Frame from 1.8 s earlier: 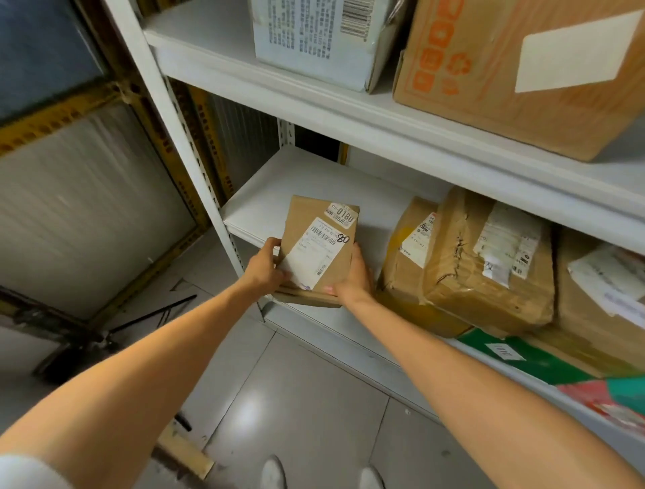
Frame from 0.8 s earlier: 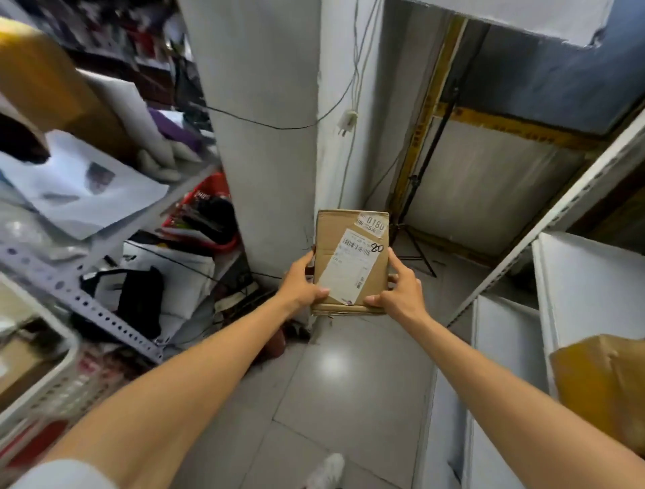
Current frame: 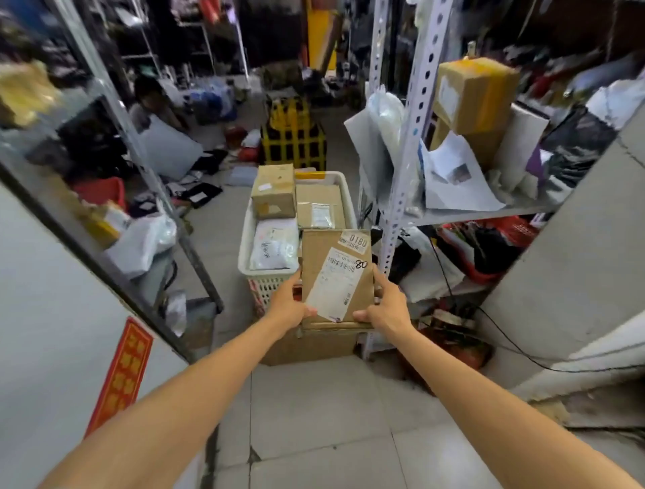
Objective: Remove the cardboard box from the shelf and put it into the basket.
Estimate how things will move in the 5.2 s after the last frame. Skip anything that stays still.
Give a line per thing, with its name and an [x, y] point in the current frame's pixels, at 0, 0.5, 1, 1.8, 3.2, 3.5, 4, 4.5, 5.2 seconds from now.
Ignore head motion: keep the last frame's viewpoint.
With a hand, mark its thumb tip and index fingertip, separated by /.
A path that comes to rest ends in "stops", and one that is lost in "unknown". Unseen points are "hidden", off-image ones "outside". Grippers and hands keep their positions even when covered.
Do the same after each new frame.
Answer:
small cardboard box labeled 0180: [337, 277] [318, 233] [300, 182] [304, 162] [286, 159] hidden hidden hidden hidden
left hand: [319, 313]/[303, 269] [306, 264]/[287, 234] [290, 210]/[284, 191] [298, 179]/[294, 171] [352, 213]/[356, 207] [436, 283]/[455, 274] outside outside unknown
right hand: [351, 319]/[369, 267] [334, 265]/[343, 222] [314, 211]/[327, 184] [313, 188]/[321, 176] [355, 212]/[364, 209] [451, 284]/[476, 284] outside outside unknown

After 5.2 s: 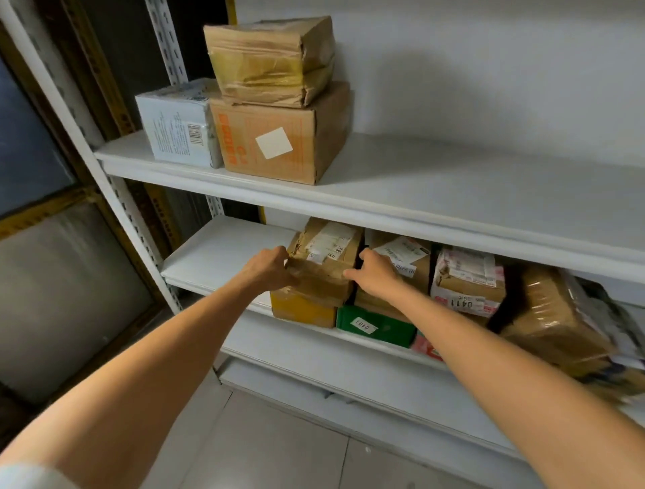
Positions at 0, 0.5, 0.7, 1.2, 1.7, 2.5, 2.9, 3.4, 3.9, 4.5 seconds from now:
worn tape-wrapped cardboard box: [322, 258] [320, 260] [315, 259] [309, 268] [309, 267] [264, 279] [255, 271] [223, 272] [202, 271] [202, 278]
left hand: [303, 281]/[288, 258] [303, 258]/[292, 254] [296, 254]/[288, 253] [286, 271]/[282, 261] [294, 260]/[287, 265] [249, 318]/[236, 271] [233, 293]/[213, 246] [189, 275]/[192, 274] [165, 236]/[172, 271] [190, 269]/[187, 274]
right hand: [345, 271]/[352, 265] [324, 273]/[349, 254] [314, 277]/[337, 252] [306, 274]/[340, 249] [308, 258]/[322, 255] [270, 310]/[292, 269] [251, 294]/[268, 273] [233, 281]/[249, 252] [226, 235]/[232, 252] [211, 281]/[221, 265]

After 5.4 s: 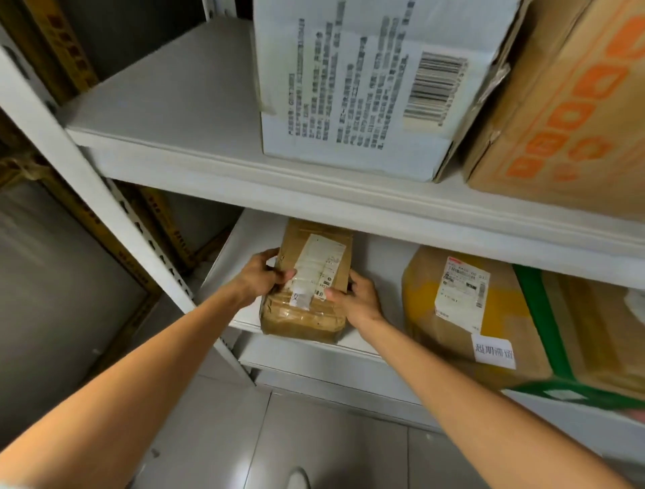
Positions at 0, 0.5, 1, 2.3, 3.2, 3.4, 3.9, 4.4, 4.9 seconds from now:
cardboard box with yellow tape: [474, 315] [474, 315] [474, 315] [474, 315] [447, 327] [441, 329] [437, 328] [440, 342] [441, 380]
left hand: [296, 276]/[285, 251] [293, 278]/[284, 254] [305, 284]/[295, 257] [486, 354]/[464, 319] [443, 357]/[417, 313] [437, 363]/[413, 321] [439, 354]/[410, 285] [434, 386]/[405, 306] [426, 445]/[406, 343]
right hand: [322, 293]/[329, 273] [322, 295]/[328, 275] [333, 297]/[349, 278] [527, 373]/[530, 347] [483, 384]/[520, 349] [487, 377]/[514, 350] [466, 360]/[495, 308] [470, 398]/[508, 330] [465, 461]/[504, 378]

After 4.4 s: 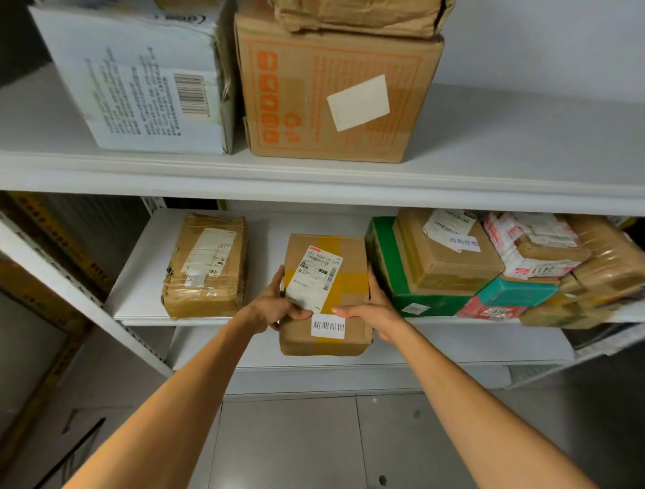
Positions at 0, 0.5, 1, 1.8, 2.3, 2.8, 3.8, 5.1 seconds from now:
cardboard box with yellow tape: [326, 293] [328, 321] [402, 400] outside hidden hidden hidden hidden
left hand: [307, 317]/[286, 267] [304, 360]/[286, 292] [387, 440]/[365, 357] outside unknown
right hand: [334, 319]/[362, 268] [333, 363]/[362, 302] [411, 452]/[439, 383] outside unknown

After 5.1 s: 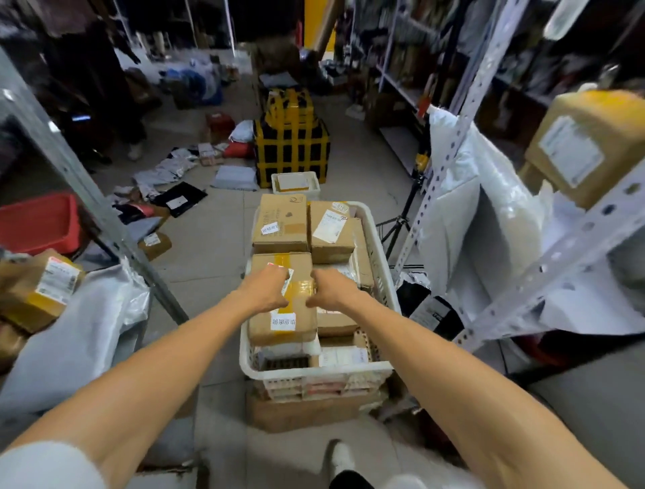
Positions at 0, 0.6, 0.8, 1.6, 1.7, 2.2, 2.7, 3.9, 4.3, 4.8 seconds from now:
left hand: [287, 299]/[285, 276] [395, 397]/[403, 368] [512, 461]/[522, 426] unknown
right hand: [304, 304]/[313, 282] [418, 415]/[435, 386] outside/[584, 465] unknown

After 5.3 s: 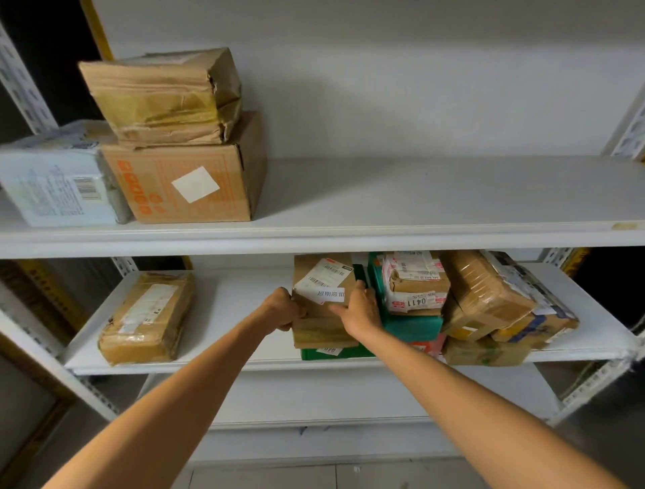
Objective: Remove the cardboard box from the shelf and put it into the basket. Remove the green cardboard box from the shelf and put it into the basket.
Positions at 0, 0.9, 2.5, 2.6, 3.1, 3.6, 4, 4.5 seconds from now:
brown cardboard box with overlapping white labels: [324, 298] [324, 302] outside outside hidden hidden hidden hidden
left hand: [302, 310]/[293, 305] [300, 320]/[293, 280] outside/[550, 481] outside unknown
right hand: [331, 305]/[351, 283] [333, 321]/[355, 281] outside outside unknown

